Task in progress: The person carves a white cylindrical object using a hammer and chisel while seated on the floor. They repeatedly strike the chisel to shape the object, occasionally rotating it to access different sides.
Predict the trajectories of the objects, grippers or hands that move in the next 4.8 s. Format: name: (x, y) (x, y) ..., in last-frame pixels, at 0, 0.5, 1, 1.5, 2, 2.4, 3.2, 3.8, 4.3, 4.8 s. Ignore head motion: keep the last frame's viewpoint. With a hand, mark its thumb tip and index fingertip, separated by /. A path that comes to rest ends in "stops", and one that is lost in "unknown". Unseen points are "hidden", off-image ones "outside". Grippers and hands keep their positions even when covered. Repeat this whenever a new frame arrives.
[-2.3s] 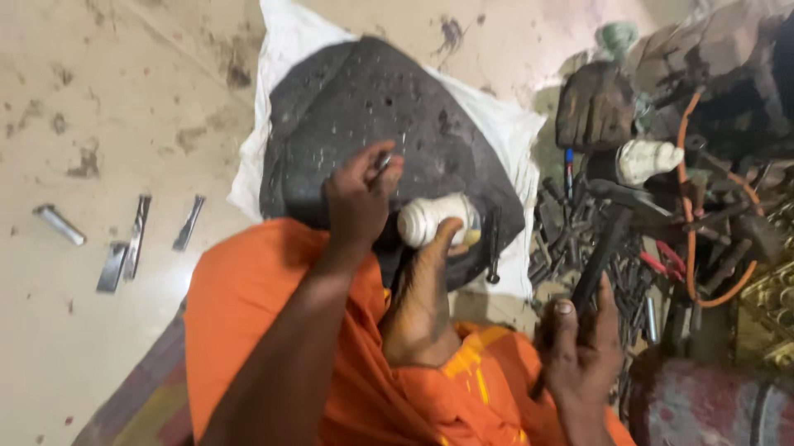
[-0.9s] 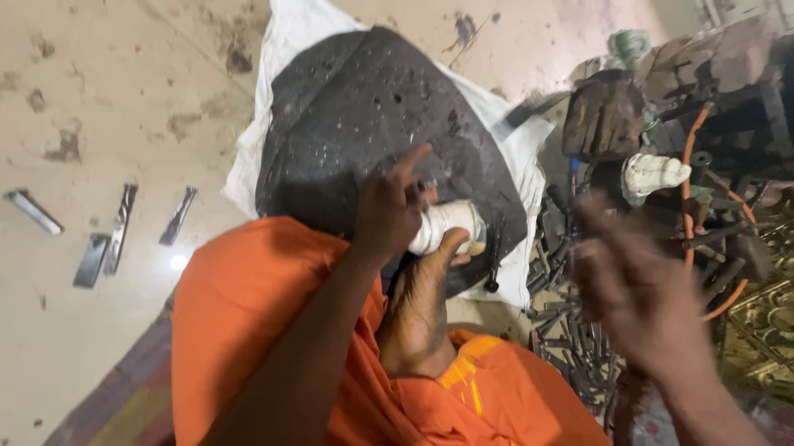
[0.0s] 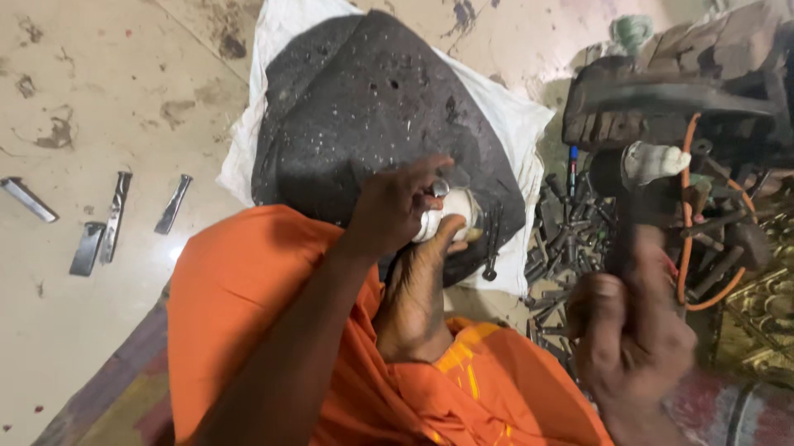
dark metal hammer: (639, 204) (504, 240) (490, 274) (520, 206) (484, 152) (508, 175) (506, 154) (549, 129) (479, 208) (602, 188)
steel chisel: (437, 192) (440, 206) (445, 224) (418, 190) (411, 174) (397, 172) (381, 160) (412, 172) (415, 174) (423, 187)
left hand: (434, 193)/(446, 157) (441, 211)/(454, 173) (447, 222)/(458, 190) (421, 195)/(429, 170) (420, 181)/(421, 161) (411, 174)/(406, 157) (401, 165)/(394, 150) (422, 179)/(419, 154) (426, 184)/(417, 152) (429, 195)/(425, 163)
right hand: (581, 278)/(600, 232) (530, 322)/(540, 283) (509, 329)/(519, 296) (492, 231)/(493, 208) (476, 190)/(481, 175) (483, 199)/(482, 184) (496, 192)/(507, 182) (567, 222)/(569, 161) (548, 263)/(536, 193) (573, 278)/(583, 221)

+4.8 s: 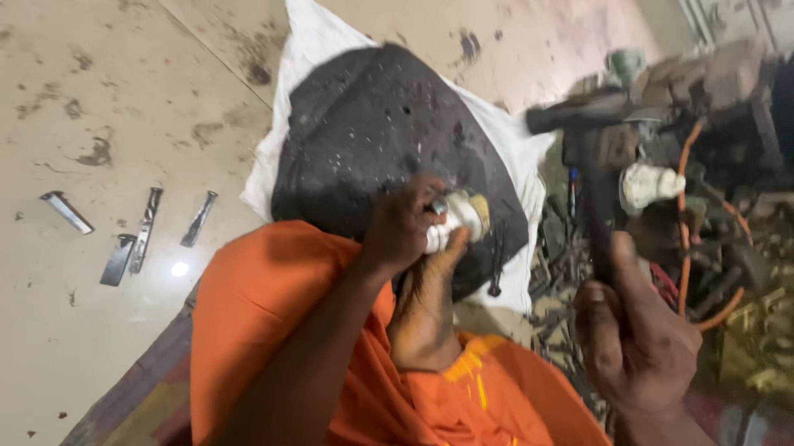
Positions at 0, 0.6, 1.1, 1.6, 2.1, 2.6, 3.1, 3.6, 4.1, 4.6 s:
dark metal hammer: (603, 211) (592, 269) (547, 263) (500, 287) (563, 261) (691, 172) (494, 208) (539, 201) (500, 264) (573, 319)
steel chisel: (435, 207) (447, 219) (454, 225) (459, 240) (420, 186) (427, 198) (423, 194) (432, 202) (445, 219) (452, 233)
left hand: (441, 214)/(438, 185) (447, 225)/(450, 198) (452, 232)/(461, 207) (453, 244)/(467, 222) (428, 188)/(424, 171) (436, 204)/(432, 179) (427, 200)/(422, 170) (439, 206)/(435, 176) (446, 229)/(456, 195) (449, 240)/(462, 208)
right hand: (578, 293)/(586, 240) (560, 324)/(575, 282) (548, 338)/(562, 306) (521, 347)/(534, 320) (558, 320)/(574, 285) (628, 262)/(644, 212) (558, 262)/(541, 212) (567, 289)/(573, 235) (540, 336)/(550, 295) (544, 358)/(547, 334)

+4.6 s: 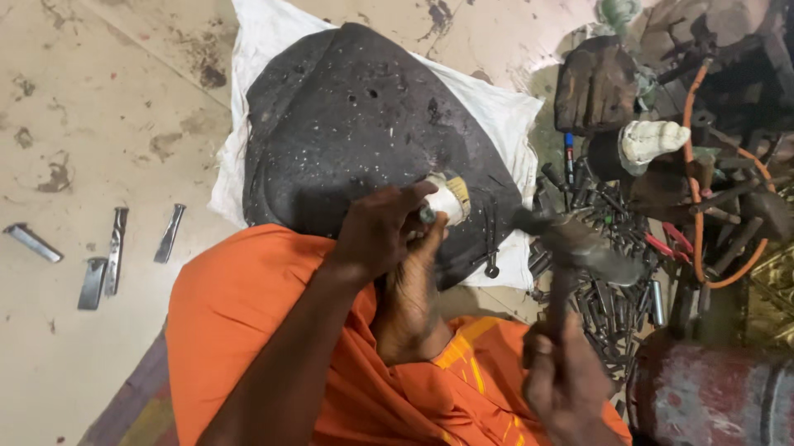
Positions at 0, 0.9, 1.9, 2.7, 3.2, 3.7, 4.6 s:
dark metal hammer: (562, 291) (472, 291) (456, 131) (468, 123) (513, 169) (500, 81) (518, 175)
steel chisel: (426, 216) (431, 225) (389, 183) (357, 158) (390, 140) (399, 143) (404, 168)
white carved cylindrical workpiece: (439, 203) (439, 203) (431, 194) stops
left hand: (424, 223)/(432, 187) (429, 229)/(440, 202) (392, 185)/(402, 162) (374, 160)/(364, 141) (401, 148)/(402, 127) (402, 146)/(398, 116) (406, 170)/(404, 139)
right hand: (536, 335)/(536, 310) (519, 334)/(525, 312) (452, 166)/(461, 163) (459, 163)/(469, 165) (517, 220)/(523, 184) (512, 148)/(507, 101) (530, 245)/(526, 198)

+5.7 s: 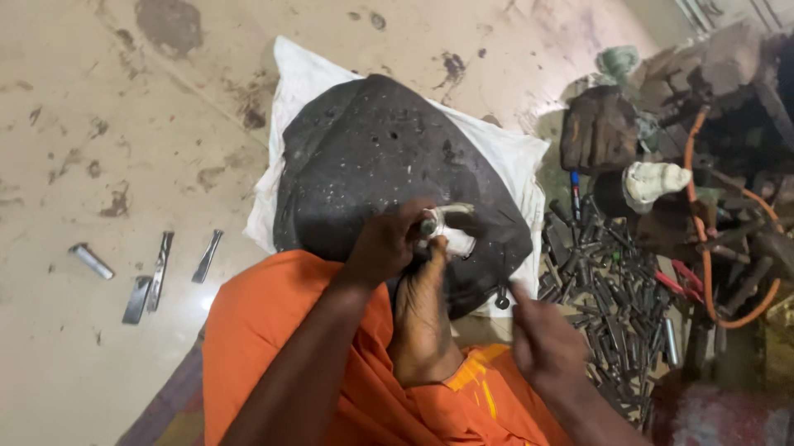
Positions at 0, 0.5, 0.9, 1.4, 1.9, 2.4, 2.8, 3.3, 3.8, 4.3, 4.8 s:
dark metal hammer: (494, 263) (515, 209) (462, 201) (471, 157) (476, 190) (455, 189) (476, 188) (515, 211) (509, 203) (541, 172) (524, 187)
steel chisel: (428, 228) (376, 242) hidden hidden hidden (396, 238) (391, 192) (417, 200) (426, 199) (432, 195) (436, 199)
white carved cylindrical workpiece: (447, 238) (447, 238) (441, 231) (442, 203) (456, 248) (443, 246) (441, 244) (450, 242) stops
left hand: (422, 226)/(429, 201) (392, 237)/(378, 227) (417, 278)/(407, 244) (420, 242)/(399, 184) (446, 268)/(436, 217) (419, 255)/(410, 216) (406, 199)/(404, 182) (429, 206)/(432, 188) (441, 210)/(440, 188) (441, 210)/(438, 178) (446, 216)/(443, 183)
right hand: (515, 310)/(517, 278) (495, 234)/(495, 212) (450, 227)/(460, 203) (457, 173)/(469, 197) (463, 211)/(468, 222) (447, 210)/(457, 215) (461, 209)/(464, 213) (530, 241)/(533, 216) (529, 241)/(529, 212) (558, 215)/(553, 177) (546, 217)/(546, 183)

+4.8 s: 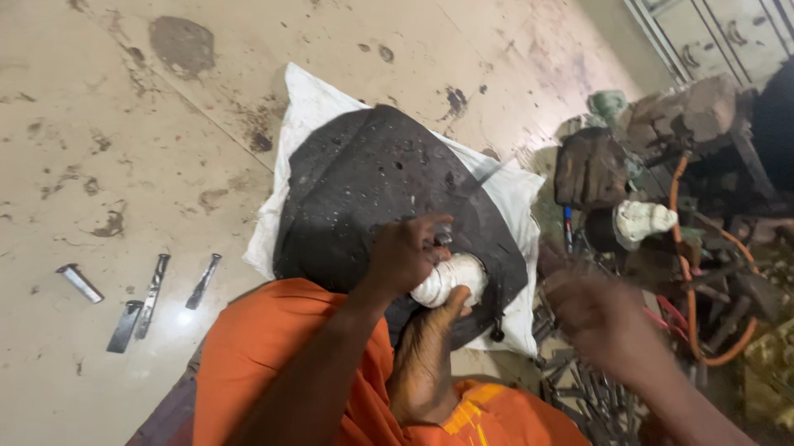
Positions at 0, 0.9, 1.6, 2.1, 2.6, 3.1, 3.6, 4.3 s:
dark metal hammer: (536, 235) (627, 302) (513, 326) (552, 329) (511, 320) (601, 344) (554, 341) (555, 298)
steel chisel: (442, 237) (454, 261) (463, 282) (455, 256) (459, 272) (460, 279) (450, 255) (444, 249)
left hand: (452, 254)/(449, 221) (460, 272)/(467, 230) (457, 281)/(475, 255) (455, 265)/(465, 244) (465, 275)/(472, 248) (466, 281)/(474, 255) (451, 267)/(463, 232) (449, 261)/(455, 220)
right hand: (558, 268)/(556, 232) (590, 345)/(604, 302) (546, 383)/(560, 350) (553, 373)/(562, 336) (547, 367)/(559, 328) (555, 377)/(568, 342) (537, 387)/(554, 353) (552, 353)/(566, 312)

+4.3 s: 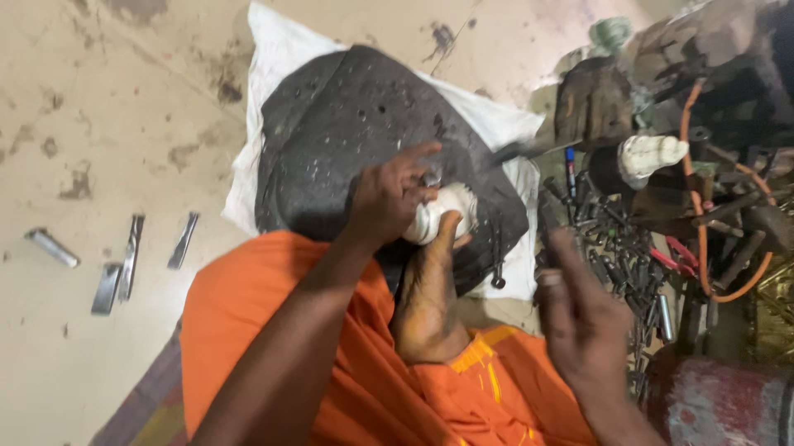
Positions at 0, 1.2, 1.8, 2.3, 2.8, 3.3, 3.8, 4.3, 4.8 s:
dark metal hammer: (548, 217) (516, 273) (566, 267) (489, 164) (458, 141) (467, 155) (520, 143) (623, 120) (535, 199)
steel chisel: (429, 181) (445, 220) (395, 176) (406, 179) (409, 187) (395, 158) (422, 164) (430, 172) (435, 187)
white carved cylindrical workpiece: (442, 213) (442, 213) (442, 213) (443, 197) (441, 203) (440, 206) (448, 207) stops
left hand: (436, 194)/(439, 148) (443, 220)/(456, 190) (409, 190)/(413, 171) (412, 183)/(418, 165) (419, 183)/(416, 163) (410, 167)/(405, 144) (431, 173)/(428, 149) (434, 181)/(429, 148) (439, 191)/(436, 159)
right hand: (546, 275)/(561, 230) (521, 319)/(526, 288) (523, 283)/(538, 258) (471, 185)/(470, 174) (452, 168)/(463, 175) (460, 174)/(475, 185) (534, 182)/(534, 151) (574, 200)/(582, 139) (543, 271)/(553, 224)

